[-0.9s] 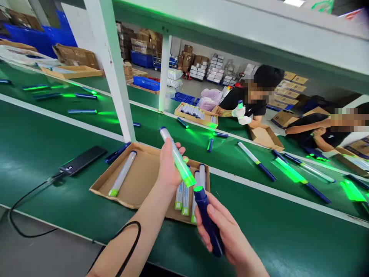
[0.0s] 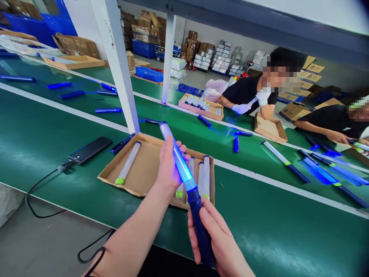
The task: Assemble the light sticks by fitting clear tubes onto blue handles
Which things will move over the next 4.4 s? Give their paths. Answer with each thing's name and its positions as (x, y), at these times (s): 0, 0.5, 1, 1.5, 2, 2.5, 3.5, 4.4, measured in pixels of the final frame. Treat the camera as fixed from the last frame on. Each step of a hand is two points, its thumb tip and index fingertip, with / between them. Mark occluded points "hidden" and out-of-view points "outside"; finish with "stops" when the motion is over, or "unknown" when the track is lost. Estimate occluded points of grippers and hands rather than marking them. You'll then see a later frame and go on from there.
clear tube with green end: (178, 156) (178, 158) (185, 159) (225, 167) (232, 141) (234, 133) (271, 147) (271, 147)
dark blue handle: (201, 227) (200, 230) (200, 227) (236, 237) (237, 188) (237, 174) (290, 166) (290, 166)
clear tube with green end: (180, 189) (180, 189) (180, 189) (180, 189) (180, 189) (180, 189) hidden (184, 158)
dark blue handle: (152, 122) (152, 122) (152, 122) (152, 122) (152, 122) (152, 122) (227, 207) (202, 214)
left hand: (174, 131)/(177, 144) (172, 134)/(176, 142) (176, 137)/(183, 143) (206, 151)/(221, 170) unknown
right hand: (198, 206)/(188, 210) (195, 211)/(189, 201) (196, 214)/(193, 202) (250, 215)/(235, 187) unknown

